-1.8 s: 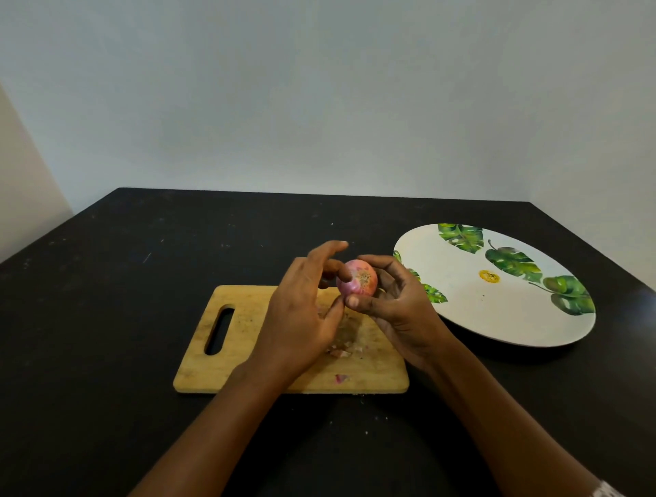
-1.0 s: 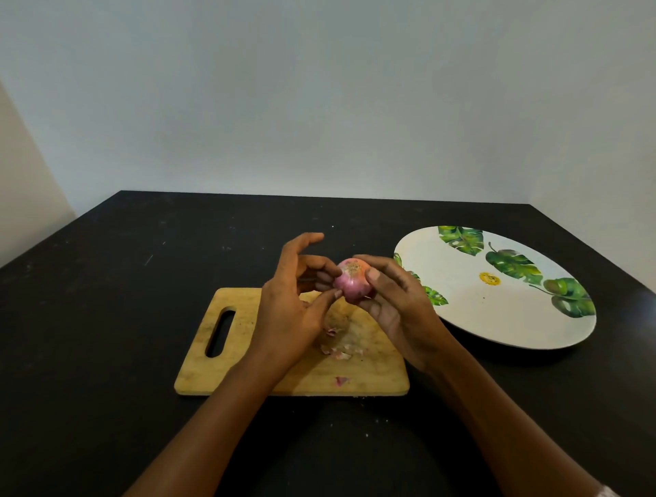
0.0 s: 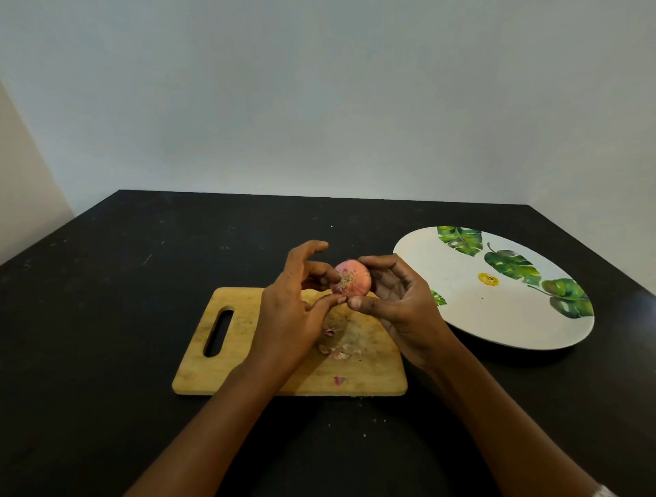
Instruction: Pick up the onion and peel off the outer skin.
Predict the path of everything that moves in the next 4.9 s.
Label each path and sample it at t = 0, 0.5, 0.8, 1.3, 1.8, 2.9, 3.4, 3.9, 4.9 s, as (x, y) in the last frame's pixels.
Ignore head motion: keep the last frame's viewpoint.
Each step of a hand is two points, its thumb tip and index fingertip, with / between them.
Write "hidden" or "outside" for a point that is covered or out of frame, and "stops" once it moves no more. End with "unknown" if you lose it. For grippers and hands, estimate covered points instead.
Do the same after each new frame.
small pink-red onion: (352, 280) (351, 283) (350, 280) (350, 282) (345, 294) (346, 291) (341, 291) (350, 287) (340, 299)
left hand: (345, 295)/(334, 247) (340, 295)/(331, 271) (339, 292)/(334, 254) (345, 295)/(326, 236) (335, 306)/(326, 256) (339, 296)/(307, 220) (340, 300)/(320, 239) (309, 274)/(282, 227) (326, 285)/(307, 282)
right hand: (352, 306)/(357, 265) (350, 310)/(355, 268) (349, 306)/(356, 266) (347, 310)/(356, 267) (343, 322)/(348, 279) (346, 314)/(349, 274) (342, 313)/(349, 272) (351, 306)/(356, 267) (344, 315)/(336, 276)

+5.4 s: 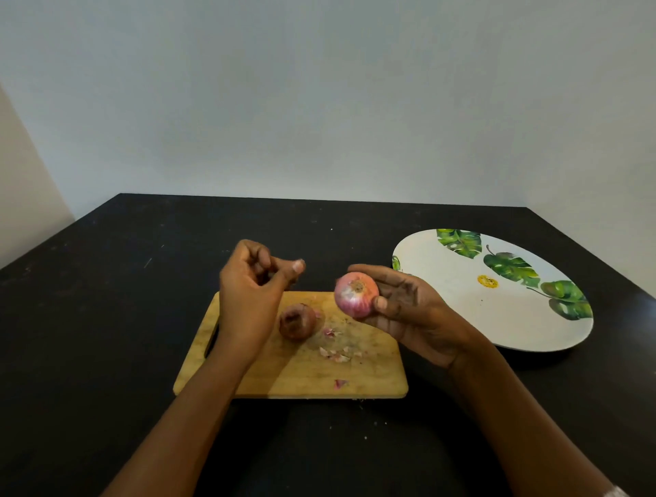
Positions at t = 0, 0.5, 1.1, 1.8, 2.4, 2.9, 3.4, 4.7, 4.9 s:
small pink-red onion: (357, 294) (354, 290) (348, 300) (353, 293) (360, 279) (377, 275) (360, 290) (352, 286) (350, 290)
left hand: (300, 264)/(280, 265) (350, 297)/(343, 262) (355, 319)/(349, 277) (346, 303)/(339, 256) (337, 297)/(343, 298) (348, 305)/(344, 287) (358, 307)/(348, 248) (355, 299)/(326, 251) (337, 289)/(313, 241)
right hand: (373, 301)/(345, 271) (359, 303)/(349, 273) (358, 295)/(338, 287) (365, 291)/(344, 279) (375, 277)/(354, 272) (391, 261)/(368, 264) (368, 265)/(337, 279) (361, 281)/(337, 274) (357, 290)/(338, 272)

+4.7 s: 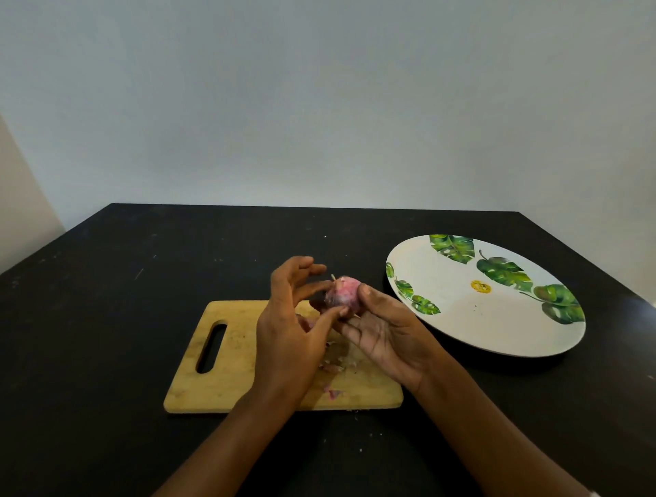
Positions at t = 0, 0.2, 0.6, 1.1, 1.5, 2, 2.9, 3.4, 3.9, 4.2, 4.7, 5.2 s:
small pink-red onion: (344, 295) (343, 299) (344, 301) (344, 305) (346, 300) (345, 301) (345, 300) (344, 301) (354, 287) (359, 285) (348, 292) (346, 298)
left hand: (348, 308)/(318, 260) (329, 298)/(304, 251) (325, 303)/(313, 246) (337, 315)/(338, 260) (326, 296)/(313, 267) (336, 304)/(308, 261) (338, 305)/(299, 261) (334, 306)/(306, 274) (350, 314)/(338, 276) (339, 311)/(337, 281) (344, 313)/(335, 259) (339, 313)/(342, 281)
right hand: (354, 290)/(331, 283) (349, 300)/(330, 281) (346, 297)/(335, 282) (345, 298)/(331, 289) (352, 293)/(337, 283) (347, 296)/(334, 283) (348, 294)/(336, 281) (345, 296)/(335, 283) (362, 277)/(342, 272) (372, 272)/(348, 270) (362, 276)/(332, 280) (356, 280)/(332, 291)

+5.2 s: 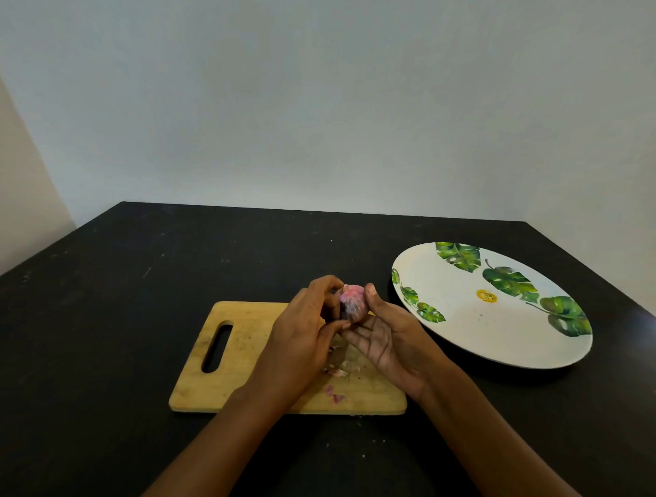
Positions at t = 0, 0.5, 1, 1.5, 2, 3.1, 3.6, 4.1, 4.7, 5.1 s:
small pink-red onion: (353, 303) (353, 303) (367, 291) (357, 298) (350, 306) (348, 303) (346, 302) (350, 298) (347, 300) (350, 295)
left hand: (345, 318)/(350, 287) (339, 316)/(339, 271) (334, 310)/(337, 284) (337, 304)/(330, 269) (333, 309)/(332, 281) (333, 300)/(306, 265) (335, 303)/(313, 275) (337, 300)/(306, 261) (335, 302)/(313, 277) (334, 301)/(311, 260)
right hand: (363, 285)/(338, 296) (366, 284)/(341, 296) (384, 278)/(355, 282) (368, 291)/(352, 283) (353, 302)/(341, 288) (338, 322)/(349, 284) (335, 324)/(349, 286) (343, 320)/(352, 279) (336, 325)/(349, 282) (340, 310)/(351, 274)

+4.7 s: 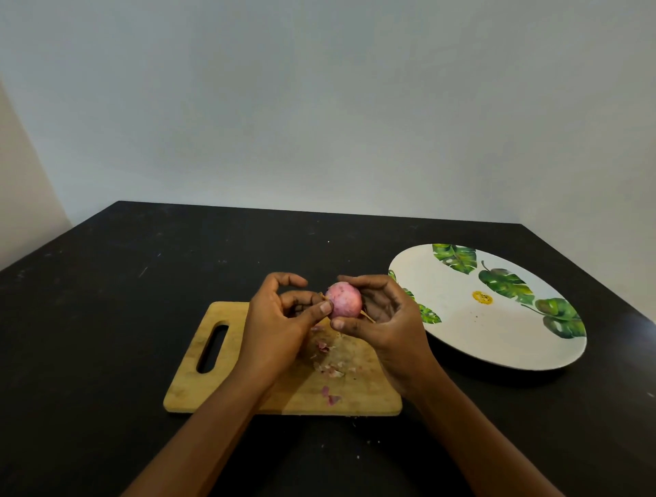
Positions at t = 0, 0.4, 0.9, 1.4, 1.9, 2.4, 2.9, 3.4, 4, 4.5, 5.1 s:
left hand: (331, 303)/(309, 278) (330, 302)/(308, 260) (329, 302)/(303, 266) (326, 306)/(331, 300) (329, 304)/(333, 278) (338, 308)/(326, 275) (346, 309)/(326, 274) (332, 303)/(299, 263) (324, 308)/(285, 264) (324, 307)/(295, 274) (327, 300)/(295, 251)
right hand: (332, 326)/(346, 283) (336, 311)/(348, 276) (334, 320)/(345, 281) (353, 298)/(349, 284) (356, 307)/(351, 276) (338, 316)/(343, 282) (354, 301)/(340, 278) (341, 309)/(337, 280) (340, 316)/(334, 285) (334, 314)/(331, 286) (351, 306)/(337, 275)

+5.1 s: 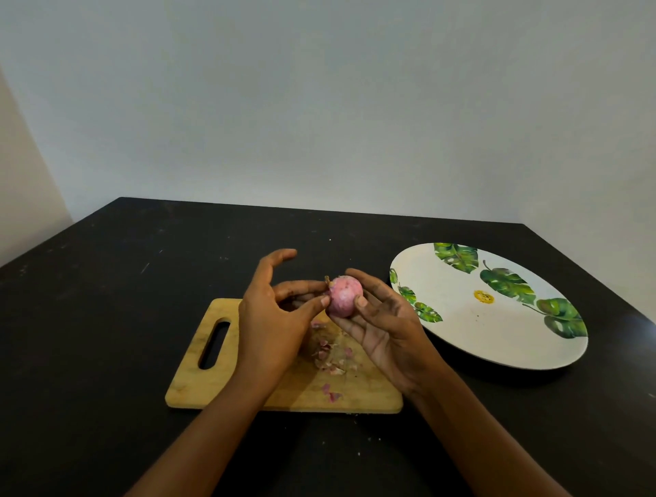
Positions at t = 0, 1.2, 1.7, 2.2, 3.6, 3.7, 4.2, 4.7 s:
small pink-red onion: (344, 295) (360, 285) (352, 295) (348, 298) (351, 290) (350, 290) (348, 294) (343, 299)
left hand: (329, 297)/(297, 247) (347, 314)/(337, 282) (318, 301)/(317, 263) (335, 297)/(320, 269) (338, 298)/(316, 254) (340, 299)/(320, 256) (345, 310)/(335, 259) (342, 313)/(333, 272)
right hand: (353, 303)/(339, 273) (372, 285)/(356, 270) (367, 307)/(346, 271) (353, 323)/(348, 278) (363, 293)/(345, 268) (364, 294)/(344, 268) (363, 295)/(335, 277) (358, 299)/(333, 283)

